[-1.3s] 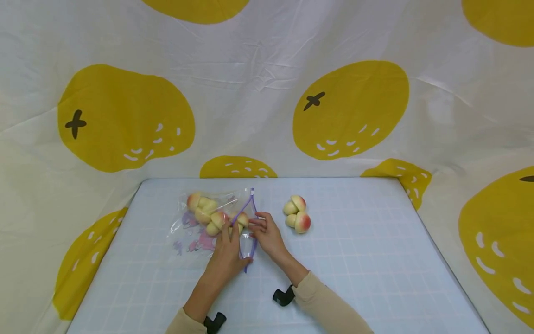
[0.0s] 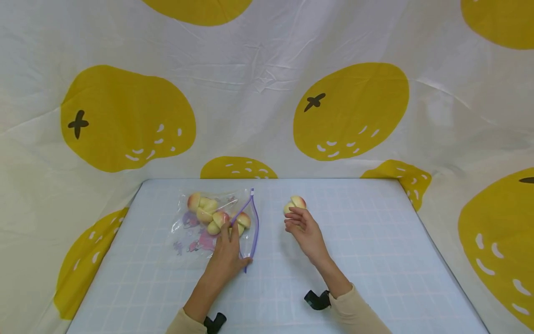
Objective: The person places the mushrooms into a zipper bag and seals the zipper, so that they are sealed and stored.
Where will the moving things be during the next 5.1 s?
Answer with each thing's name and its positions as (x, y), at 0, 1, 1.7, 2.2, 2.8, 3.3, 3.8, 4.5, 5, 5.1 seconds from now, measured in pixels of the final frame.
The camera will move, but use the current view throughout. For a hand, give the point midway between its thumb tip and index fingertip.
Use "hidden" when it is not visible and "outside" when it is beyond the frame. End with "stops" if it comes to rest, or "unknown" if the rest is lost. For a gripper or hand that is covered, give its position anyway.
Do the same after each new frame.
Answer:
cream toy mushroom with red tip: (299, 222) (299, 222) (299, 223) (299, 222) (280, 227) (263, 229) (255, 225) (247, 222) stops
right hand: (287, 218) (309, 213) (306, 220) (305, 221) (286, 225) (267, 227) (259, 224) (251, 223) (257, 224) (259, 225)

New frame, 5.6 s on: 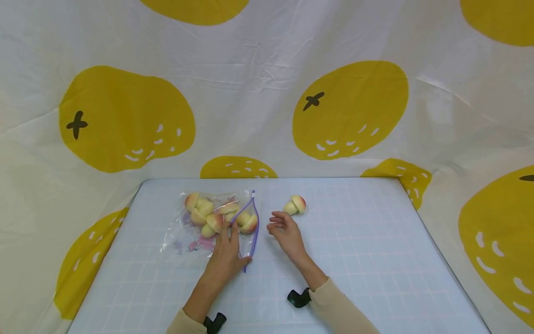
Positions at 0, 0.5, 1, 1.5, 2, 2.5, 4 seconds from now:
cream toy mushroom with red tip: (295, 205) (295, 205) (295, 205) (294, 206) (294, 205) (289, 208) (248, 222)
right hand: (269, 222) (291, 211) (304, 198) (301, 200) (300, 200) (295, 204) (253, 219)

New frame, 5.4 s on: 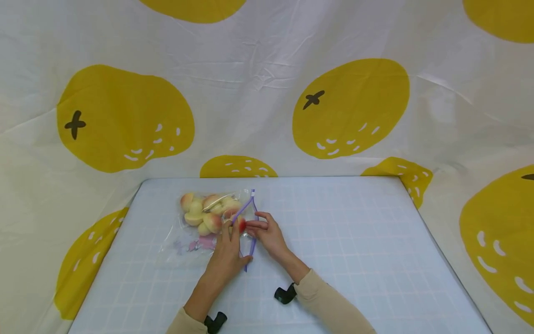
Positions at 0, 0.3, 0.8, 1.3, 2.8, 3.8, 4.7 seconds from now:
left hand: (244, 241) (244, 241) (244, 241) (245, 238) (246, 182) (251, 191) (250, 192)
right hand: (252, 222) (251, 223) (254, 223) (264, 220) (268, 206) (258, 194) (251, 195)

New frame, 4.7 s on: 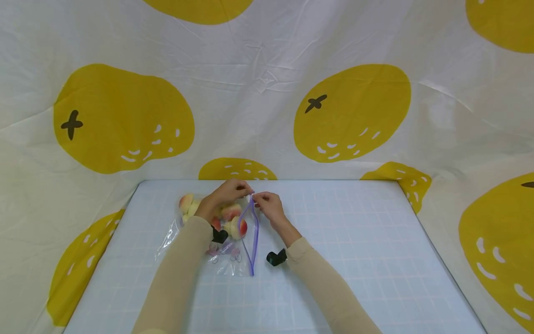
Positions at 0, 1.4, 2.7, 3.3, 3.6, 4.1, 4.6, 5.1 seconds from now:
left hand: (250, 195) (248, 191) (246, 190) (245, 189) stops
right hand: (251, 198) (250, 209) (249, 222) (250, 229) (249, 234) (249, 242) (250, 245) (250, 248)

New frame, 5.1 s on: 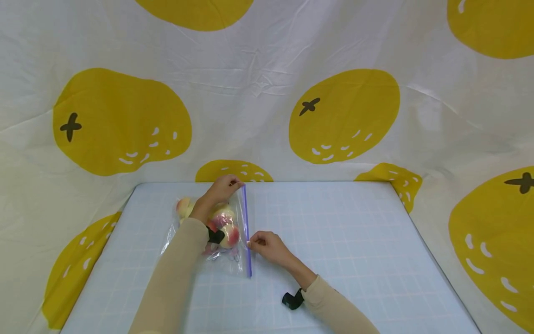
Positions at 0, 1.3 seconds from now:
right hand: (246, 248) (253, 264)

